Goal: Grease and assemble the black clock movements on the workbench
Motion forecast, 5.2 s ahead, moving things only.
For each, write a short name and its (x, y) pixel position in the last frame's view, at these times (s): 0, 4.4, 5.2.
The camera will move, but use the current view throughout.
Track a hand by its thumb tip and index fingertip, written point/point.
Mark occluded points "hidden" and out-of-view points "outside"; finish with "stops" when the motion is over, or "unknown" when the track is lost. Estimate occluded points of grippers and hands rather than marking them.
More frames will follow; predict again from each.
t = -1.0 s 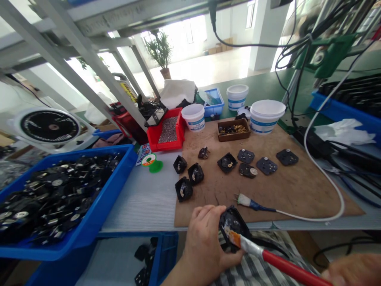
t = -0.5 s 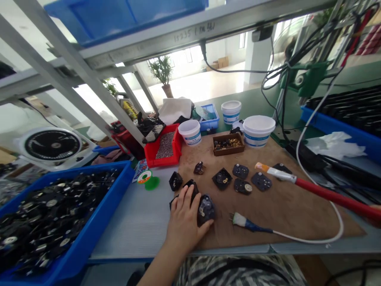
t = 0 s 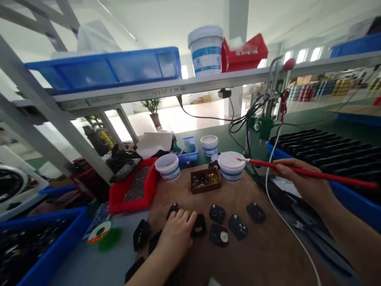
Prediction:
red-handled grease brush: (307, 172) hidden (262, 174)
black clock movement housing: (198, 226) outside outside
left hand: (190, 235)/(197, 214) outside outside

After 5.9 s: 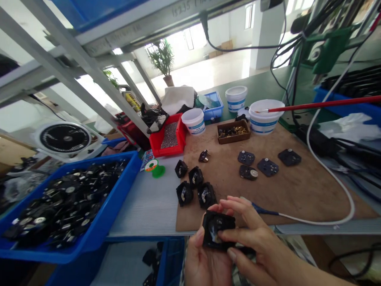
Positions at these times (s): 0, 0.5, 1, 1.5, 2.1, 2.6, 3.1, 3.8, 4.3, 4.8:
black clock movement housing: (218, 230) (220, 235) (222, 240) (232, 250) (235, 260) (235, 253) (237, 248) (236, 231) (241, 249) (243, 252)
black cover plate with gears: (289, 157) (289, 157) (294, 162) (231, 250) (233, 263) (235, 254) (236, 252) (234, 240) (240, 256) (242, 260)
test plug with white cable: (252, 206) (252, 206) (252, 206) (252, 206) (252, 206) (247, 207) (261, 223) (262, 229) (260, 244) hidden
right hand: (237, 250)/(219, 242) (296, 158)/(294, 151) (297, 169)/(300, 164) (261, 270)/(242, 268) (246, 266)/(242, 281) (251, 224)/(243, 210) (252, 231)/(247, 221) (248, 235)/(249, 234) (255, 249)/(241, 239) unknown

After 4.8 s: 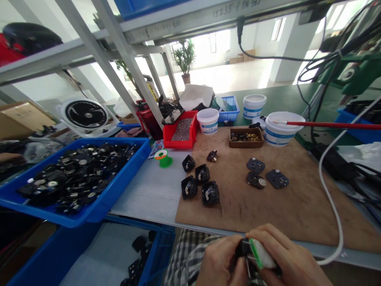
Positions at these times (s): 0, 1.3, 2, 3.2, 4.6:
black clock movement housing: (244, 254) (230, 237) (230, 234) (233, 234) (245, 229)
black cover plate with gears: (245, 259) (232, 239) (232, 236) (235, 236) (247, 231)
test plug with white cable: hidden (259, 250) (260, 248) (263, 246) (272, 222)
left hand: (243, 259)/(253, 252) (232, 242)/(225, 221) (235, 238)/(222, 219) (237, 235)/(228, 219) (244, 228)/(232, 213)

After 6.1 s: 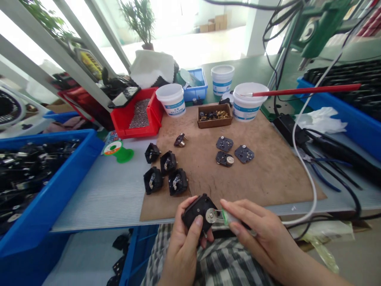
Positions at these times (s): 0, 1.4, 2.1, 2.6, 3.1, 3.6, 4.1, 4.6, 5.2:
black clock movement housing: (178, 183) (178, 183) (177, 181) (194, 190) (200, 208) (204, 237) (204, 251) (207, 258) (201, 247)
black clock movement housing: (199, 214) (213, 209) (259, 133) stops
black cover plate with gears: (201, 216) (215, 210) (259, 132) stops
black cover plate with gears: (244, 154) (244, 154) (244, 154) (244, 154) (251, 155) (212, 223) (205, 252) (207, 260) (200, 251)
test plug with white cable: (230, 218) (232, 221) (269, 133) (268, 143) (267, 152) stops
left hand: (200, 214)/(195, 201) (215, 206)/(211, 194) (173, 191)/(176, 169) (193, 203)/(189, 170) (195, 229)/(193, 196) (206, 270)/(196, 221) outside/(202, 230) outside/(206, 238) (197, 247)/(203, 221)
right hand: (235, 223)/(221, 205) (232, 231)/(221, 206) (262, 136)/(267, 135) (259, 160)/(258, 147) (252, 165)/(253, 160) (235, 243)/(220, 239) (231, 263)/(207, 265) (235, 271)/(211, 273) (212, 268)/(201, 259)

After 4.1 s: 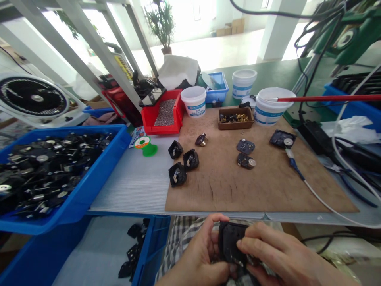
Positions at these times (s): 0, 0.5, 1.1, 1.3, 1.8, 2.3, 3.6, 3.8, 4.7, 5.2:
black clock movement housing: (232, 243) (235, 250) (229, 238) (232, 237) (232, 215) (232, 219) (229, 227) (230, 224) (233, 211) (235, 230)
black cover plate with gears: (236, 242) (237, 249) (231, 240) (234, 240) (232, 220) (233, 223) (231, 229) (231, 227) (231, 213) (233, 233)
left hand: (242, 276)/(228, 224) outside/(233, 231) (227, 237)/(230, 215) (228, 237)/(228, 204) (228, 220)/(237, 217) (227, 228)/(234, 227) (225, 220)/(225, 217) (228, 222)/(228, 218) (218, 201)/(232, 209) (232, 215)/(235, 205)
right hand: (259, 257)/(238, 255) (263, 265)/(241, 263) (241, 259)/(231, 249) (240, 235)/(236, 222) (237, 222)/(235, 214) (239, 221)/(233, 216) (233, 216)/(230, 216) (234, 217)/(231, 217) (232, 200)/(232, 200) (230, 209)/(226, 207)

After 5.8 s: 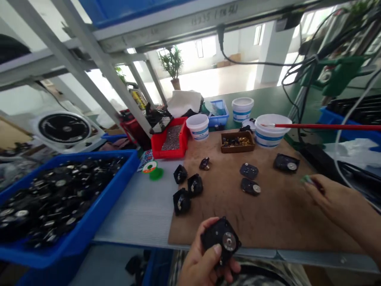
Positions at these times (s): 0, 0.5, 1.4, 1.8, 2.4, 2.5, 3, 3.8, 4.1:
black clock movement housing: (221, 241) (225, 249) (227, 254) (237, 265) (235, 263) (231, 255) (223, 247) (239, 247) (238, 245)
black cover plate with gears: (223, 241) (227, 250) (229, 257) (239, 272) (237, 268) (233, 258) (225, 249) (243, 249) (242, 247)
test plug with white cable: (310, 183) (256, 262) (261, 262) (261, 252) (258, 245) (253, 243) (253, 260) (256, 214) (258, 210)
left hand: (223, 244)/(215, 223) (228, 255)/(219, 230) (228, 258)/(221, 234) (237, 278)/(237, 244) (234, 271)/(228, 240) (231, 262)/(223, 233) (223, 252)/(215, 228) (239, 252)/(235, 231) (237, 250)/(231, 230)
right hand: (304, 185)/(301, 188) (261, 268)/(246, 244) (261, 272)/(250, 241) (254, 281)/(241, 252) (249, 283)/(247, 265) (248, 262)/(238, 238) (259, 271)/(243, 242) (251, 215)/(244, 222) (255, 212)/(243, 220)

